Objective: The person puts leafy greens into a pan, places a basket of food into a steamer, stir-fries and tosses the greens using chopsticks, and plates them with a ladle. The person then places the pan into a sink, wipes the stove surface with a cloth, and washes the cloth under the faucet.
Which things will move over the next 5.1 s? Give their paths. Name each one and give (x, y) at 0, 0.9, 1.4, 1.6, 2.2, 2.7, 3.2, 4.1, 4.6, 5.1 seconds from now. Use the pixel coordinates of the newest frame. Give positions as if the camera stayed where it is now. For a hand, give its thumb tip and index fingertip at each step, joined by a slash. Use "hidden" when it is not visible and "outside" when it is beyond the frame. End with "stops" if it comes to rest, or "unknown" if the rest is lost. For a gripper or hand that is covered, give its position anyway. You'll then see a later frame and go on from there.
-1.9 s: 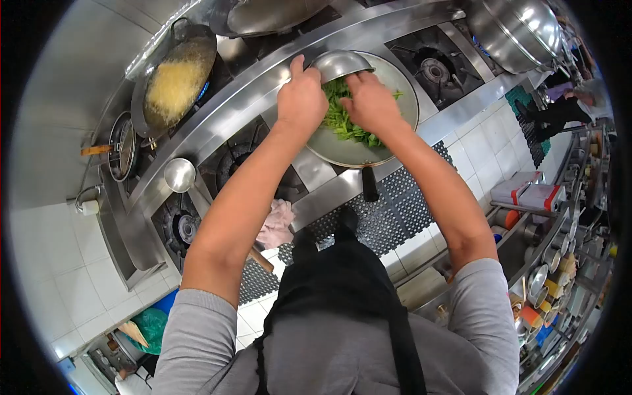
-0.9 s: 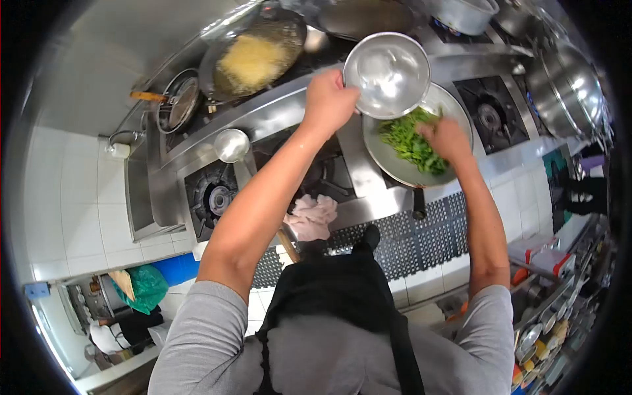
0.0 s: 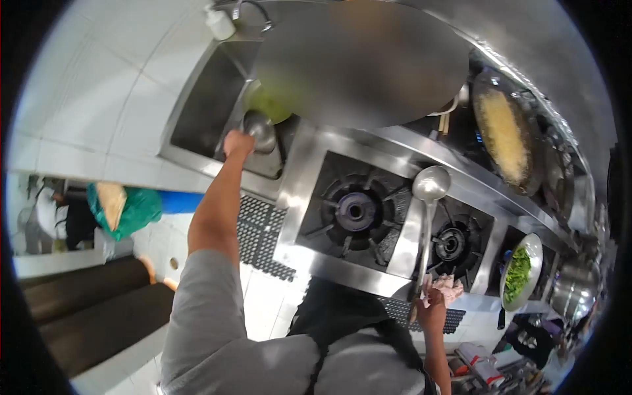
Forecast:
long steel ladle with wooden handle: (427, 232) (492, 300) (567, 326) (581, 304) (598, 268) (596, 265) (597, 273) (542, 356) (539, 346) (523, 371)
left hand: (247, 139)/(243, 143) (230, 133)/(226, 142) (246, 265)/(246, 272) (280, 284)/(279, 290) (328, 299)/(327, 304) (344, 322)/(342, 324) (331, 331)/(328, 331) (302, 290)/(302, 290) (311, 306)/(309, 307) (304, 308)/(303, 305)
right hand: (417, 301)/(429, 293) (432, 357)/(433, 352) (544, 327)/(543, 321) (568, 299)/(565, 304) (590, 263)/(589, 266) (588, 262)/(587, 266) (591, 269)/(590, 271) (522, 364)/(520, 354) (514, 345)/(512, 346) (495, 380)/(496, 371)

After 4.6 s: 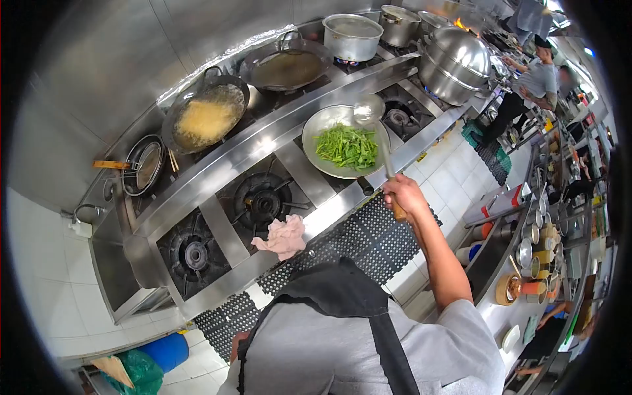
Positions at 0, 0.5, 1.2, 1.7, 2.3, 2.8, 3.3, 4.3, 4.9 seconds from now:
leafy greens: (347, 147) (347, 147) (347, 147) (347, 147) (347, 147) (347, 147) (347, 147) (347, 147) (341, 118)
silver pan with black handle: (346, 141) (346, 141) (346, 141) (346, 141) (346, 141) (346, 141) (346, 141) (350, 166) (347, 158)
long steel ladle with wooden handle: (382, 148) (368, 191) (324, 183) (322, 183) (342, 143) (377, 31) (386, 53) (434, 209) (422, 180)
left hand: (248, 333)/(250, 334) (247, 337)/(246, 337) (252, 330)/(249, 328) (249, 323)/(247, 323) (242, 323)/(246, 324) (269, 324)/(272, 327) (280, 330)/(280, 334) (368, 210)/(362, 214) (360, 208)/(355, 212)
right hand: (386, 184)/(388, 187) (406, 230)/(397, 223) (375, 218)/(369, 209) (370, 220)/(366, 212) (399, 174)/(384, 171) (385, 45)/(384, 46) (390, 87)/(389, 85) (450, 254)/(446, 233) (431, 231)/(430, 213)

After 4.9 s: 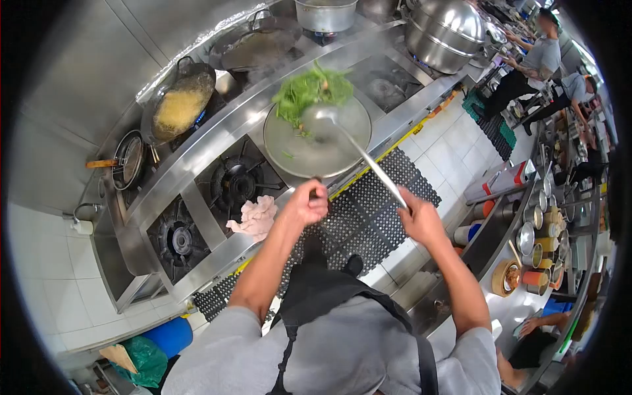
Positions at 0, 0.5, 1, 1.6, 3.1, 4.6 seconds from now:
leafy greens: (311, 92) (312, 118) stops
silver pan with black handle: (317, 133) (314, 118) stops
long steel ladle with wooden handle: (363, 156) (348, 160) (322, 148) (315, 143) stops
bamboo basket of food: (507, 277) (507, 277) (507, 277) (502, 280) (526, 87) hidden
domed steel steamer lid: (449, 24) (449, 24) (449, 24) (449, 24) outside (453, 4)
left hand: (323, 187)/(317, 192) (318, 158)/(314, 163) (295, 189)/(309, 211) (475, 193)/(466, 203) outside outside
right hand: (403, 214)/(402, 192) (360, 192)/(365, 174) (343, 181)/(336, 190) (500, 295)/(496, 297) (540, 82)/(538, 80) (501, 42)/(496, 39)

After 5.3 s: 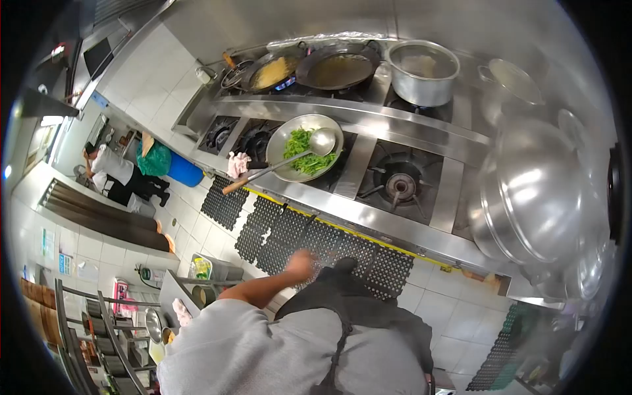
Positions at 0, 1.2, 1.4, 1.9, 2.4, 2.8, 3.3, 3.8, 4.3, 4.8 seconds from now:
long steel ladle with wooden handle: (283, 162) (306, 185) (302, 172) (255, 147) (261, 150) stops
pair of wooden chopsticks: hidden (250, 85) (250, 85) (250, 85) (251, 80) (248, 82) (219, 126) (268, 129) (291, 138) (301, 141)
left hand: (315, 268)/(315, 261) (217, 207)/(223, 213) (215, 193)/(222, 198) (232, 99)/(232, 98) (248, 90)/(248, 89) (246, 91)/(244, 91) (211, 133)/(213, 129) (232, 141)/(235, 145) (263, 163)/(263, 173) (276, 210)/(279, 216)
right hand: (408, 357)/(415, 350) (280, 225)/(289, 216) (257, 212)/(265, 209) (226, 166)/(231, 164) (231, 167)/(236, 166) (229, 163)/(242, 156) (213, 136)/(215, 128) (263, 132)/(264, 130) (288, 133)/(292, 133) (297, 136)/(304, 139)

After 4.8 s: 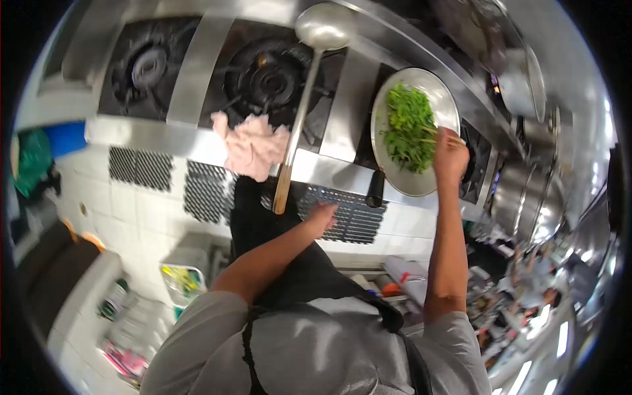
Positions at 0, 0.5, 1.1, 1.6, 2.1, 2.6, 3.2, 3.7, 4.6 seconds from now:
leafy greens: (409, 127) (415, 132) (408, 132) (425, 165) (434, 171) (438, 147) (414, 133) (417, 136) (414, 124)
silver pan with black handle: (415, 131) (415, 131) (415, 131) (412, 154) (429, 165) (414, 145) (416, 136) stops
pair of wooden chopsticks: (441, 138) (458, 146) (441, 132) (450, 204) (443, 207) (449, 205) (452, 144) (447, 141) (439, 140)
left hand: (338, 205)/(332, 206) (338, 179)/(337, 178) (356, 180)/(371, 205) (393, 222)/(387, 225) (400, 245)/(391, 245) (392, 212)/(386, 217) (223, 232)/(228, 237) (197, 250)/(197, 249) (188, 240)/(188, 237)
right hand: (441, 130)/(440, 132) (456, 137)/(453, 138) (437, 129)/(432, 130) (456, 205)/(449, 202) (444, 209)/(436, 208) (462, 204)/(453, 199) (452, 145)/(444, 142) (451, 142)/(442, 140) (449, 142)/(438, 140)

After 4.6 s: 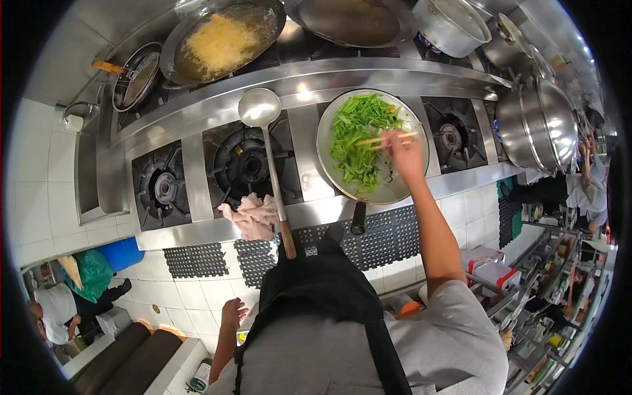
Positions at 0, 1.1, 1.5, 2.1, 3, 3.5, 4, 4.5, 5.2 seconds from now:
leafy greens: (362, 138) (360, 153) (360, 149) (356, 139) (378, 162) (369, 151) (351, 155) (373, 143) (371, 165)
silver pan with black handle: (372, 146) (372, 146) (372, 146) (372, 146) (378, 152) (365, 152) (365, 147) (359, 150) (369, 145)
pair of wooden chopsticks: (385, 139) (383, 148) (387, 142) (369, 135) (398, 175) (430, 180) (383, 153) (404, 144) (390, 201)
left hand: (239, 300)/(240, 299) (238, 297)/(239, 297) (234, 287)/(236, 287) (346, 215)/(357, 232) (364, 231)/(356, 233) (350, 221)/(346, 224) (357, 207)/(351, 211) (343, 233)/(329, 232) (349, 218)/(335, 218)
right hand: (392, 136)/(385, 139) (388, 135)/(386, 141) (385, 139)/(385, 142) (369, 136)/(366, 138) (400, 173)/(395, 175) (428, 167)/(423, 166) (379, 152)/(374, 153) (401, 149)/(394, 151) (390, 198)/(383, 199)

